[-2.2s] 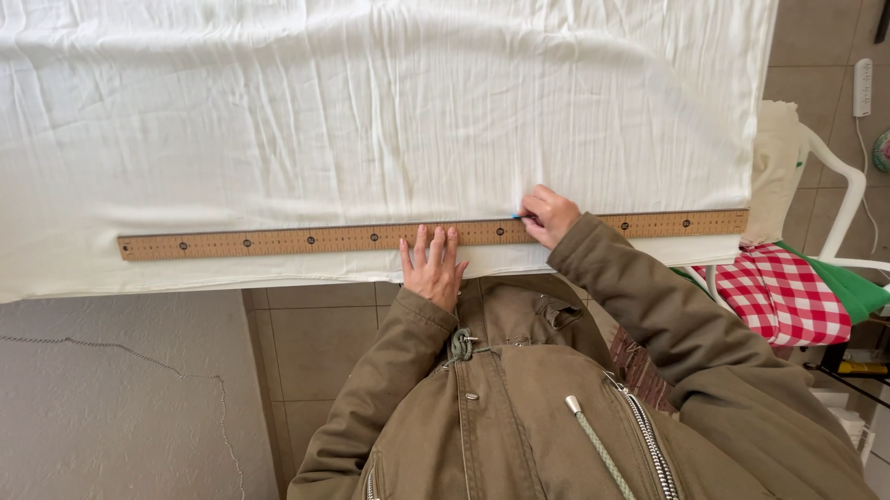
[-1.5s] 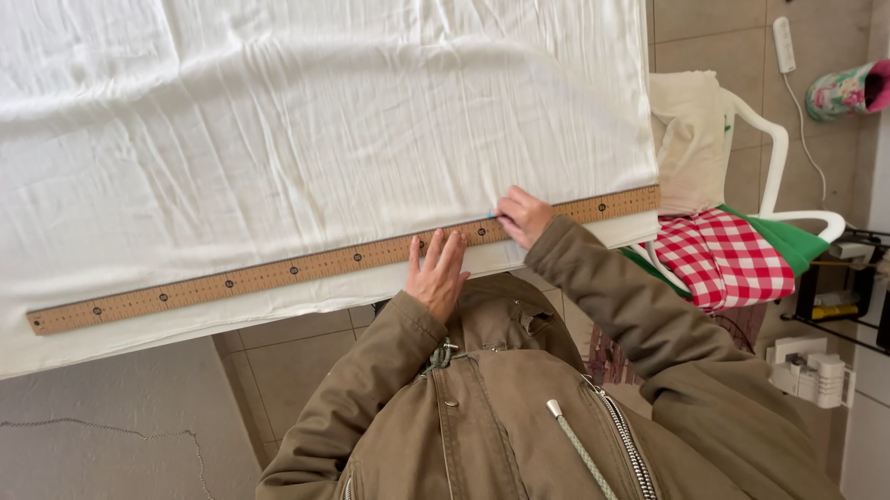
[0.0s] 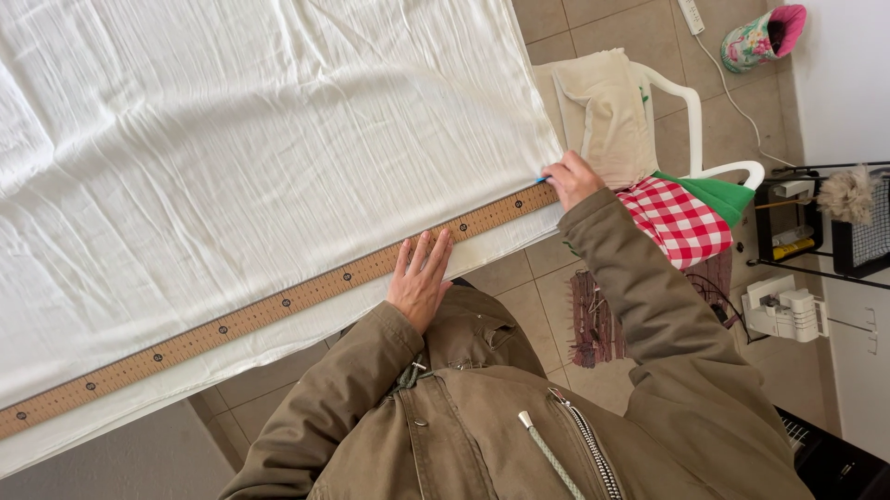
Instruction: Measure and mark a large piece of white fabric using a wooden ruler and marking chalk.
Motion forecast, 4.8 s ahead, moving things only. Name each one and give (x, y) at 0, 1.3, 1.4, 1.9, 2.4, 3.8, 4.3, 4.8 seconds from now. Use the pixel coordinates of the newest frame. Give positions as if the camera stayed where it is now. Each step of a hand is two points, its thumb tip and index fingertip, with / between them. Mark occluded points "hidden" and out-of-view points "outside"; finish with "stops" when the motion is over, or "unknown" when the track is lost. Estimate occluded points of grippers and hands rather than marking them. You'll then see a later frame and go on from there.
long wooden ruler: (286, 303) (286, 303) (286, 303) (279, 304) (230, 288) hidden (299, 164) (394, 97)
large white fabric: (236, 153) (236, 153) (236, 153) (236, 153) (236, 153) (221, 246) (223, 211) (174, 217)
left hand: (450, 285)/(448, 240) (299, 347)/(282, 316) (271, 360)/(249, 330) (124, 393)/(81, 366) (20, 364)/outside (154, 337)/(85, 307) outside outside
right hand: (546, 182)/(544, 176) (381, 263)/(385, 250) (366, 282)/(359, 256) (378, 274)/(360, 254) (356, 261)/(339, 228) unknown

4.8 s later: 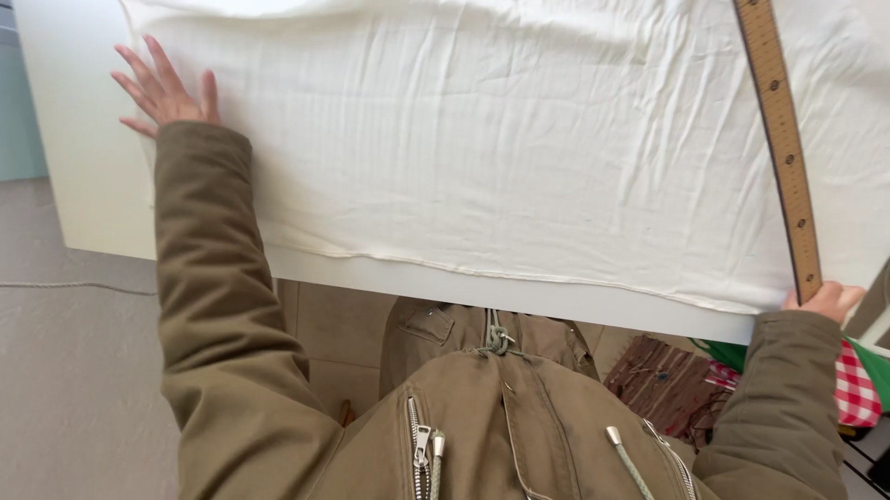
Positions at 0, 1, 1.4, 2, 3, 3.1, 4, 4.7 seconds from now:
long wooden ruler: (788, 158) (717, 213) (555, 280) (455, 287) (446, 270) stops
large white fabric: (508, 132) (547, 150) (504, 176) stops
left hand: (214, 92)/(154, 56) (230, 232)/(172, 215) (188, 275)/(146, 254) (134, 222)/(115, 206) (149, 214)/(122, 201) (148, 214)/(120, 201) (142, 223)/(105, 208) (140, 224)/(102, 210)
right hand: (795, 294)/(815, 295) (742, 333)/(770, 341) (608, 348)/(646, 323) (524, 320)/(540, 292) (518, 300)/(530, 272) (518, 300)/(530, 272) (516, 304)/(528, 274) (516, 296)/(528, 269)

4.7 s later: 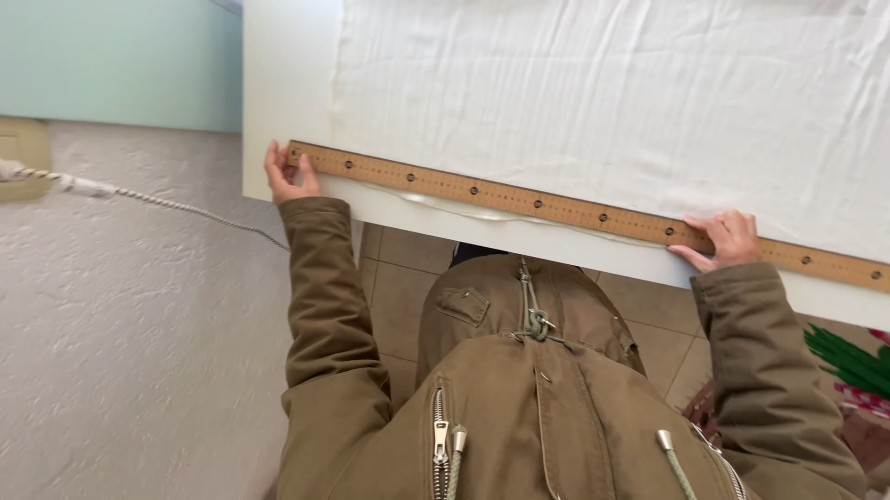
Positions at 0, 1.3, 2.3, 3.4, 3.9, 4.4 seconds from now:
blue marking chalk: hidden hidden (677, 207) (336, 146) stops
left hand: (302, 159)/(272, 143) (308, 163)/(275, 142) (374, 182)/(368, 161) (381, 190)/(373, 168) (382, 194)/(375, 172) (380, 189)/(361, 162)
right hand: (671, 252)/(690, 221) (671, 254)/(692, 223) (676, 204)/(676, 194) (342, 149)/(340, 141) (312, 138)/(309, 133) (345, 148)/(343, 141)

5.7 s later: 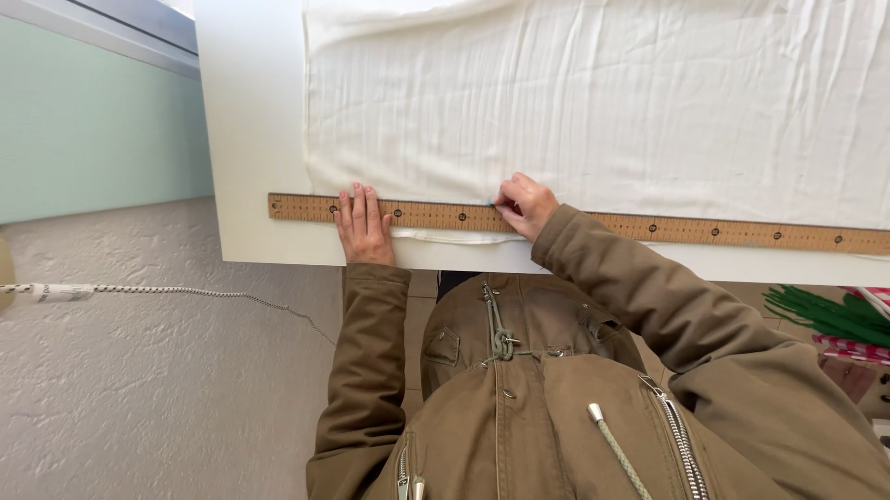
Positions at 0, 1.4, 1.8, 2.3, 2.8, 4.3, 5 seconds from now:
blue marking chalk: (494, 204) (634, 217) (571, 216) (344, 224) (336, 228) (436, 231) (442, 232)
left hand: (388, 212)/(368, 188) (388, 212)/(369, 188) (347, 248)/(331, 226) (341, 247)/(337, 225) (330, 243)/(329, 226) (372, 247)/(376, 218) (402, 253)/(412, 228)
right hand: (496, 207)/(499, 204) (636, 223)/(643, 218) (575, 223)/(581, 216) (350, 233)/(348, 226) (345, 228)/(345, 228) (446, 236)/(443, 230) (446, 236)/(443, 228)

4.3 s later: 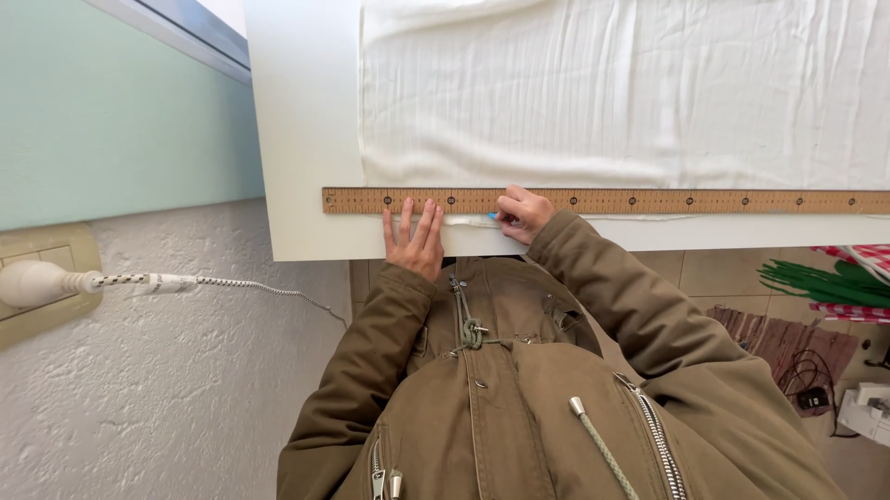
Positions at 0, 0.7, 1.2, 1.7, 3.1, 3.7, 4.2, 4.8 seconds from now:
blue marking chalk: (494, 215) (502, 215) (514, 216) (547, 216) (577, 215) (637, 217) (619, 234) (625, 219)
left hand: (430, 236)/(437, 205) (462, 239)/(473, 213) (462, 240)/(471, 215) (489, 243)/(503, 215) (544, 238)/(568, 213) (557, 244)/(581, 215) (592, 237)/(626, 214) (599, 239)/(629, 214)
right hand: (503, 220)/(503, 214) (504, 220)/(505, 211) (522, 222)/(523, 217) (553, 223)/(559, 218) (586, 222)/(590, 217) (642, 226)/(648, 223) (626, 230)/(632, 229) (621, 223)/(632, 221)

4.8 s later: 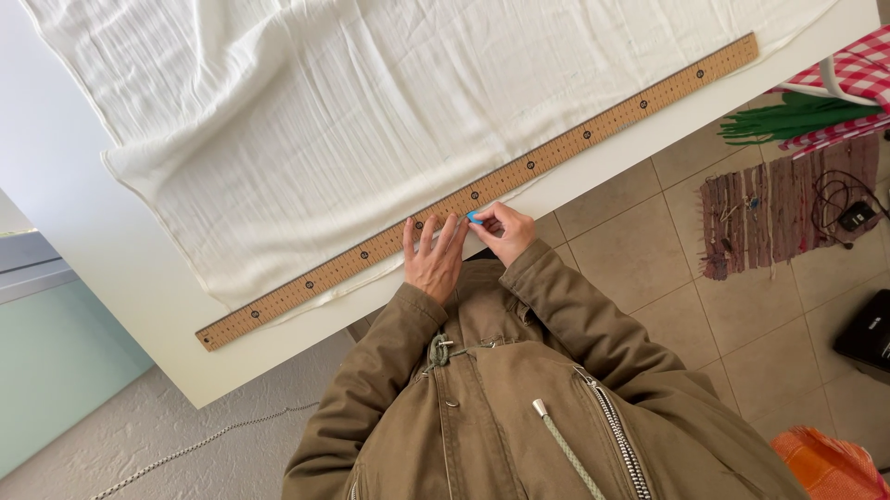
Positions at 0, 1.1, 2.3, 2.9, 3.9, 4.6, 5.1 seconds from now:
long wooden ruler: (476, 194) (476, 194) (476, 194) (476, 194) (488, 195) (501, 200) (493, 150)
blue marking chalk: (473, 217) (469, 224) (254, 334) (294, 309) (597, 106) (562, 135) (556, 72)
left hand: (457, 248)/(464, 218) (384, 284)/(386, 250) (255, 353)/(244, 334) (256, 355)/(249, 334) (217, 356)/(209, 321) (225, 361)/(208, 339) (185, 320)/(164, 310)
right hand: (472, 222)/(479, 216) (470, 228)/(479, 225) (265, 334)/(261, 331) (305, 310)/(300, 310) (602, 101)/(611, 97) (564, 135)/(569, 128) (562, 75)/(566, 67)

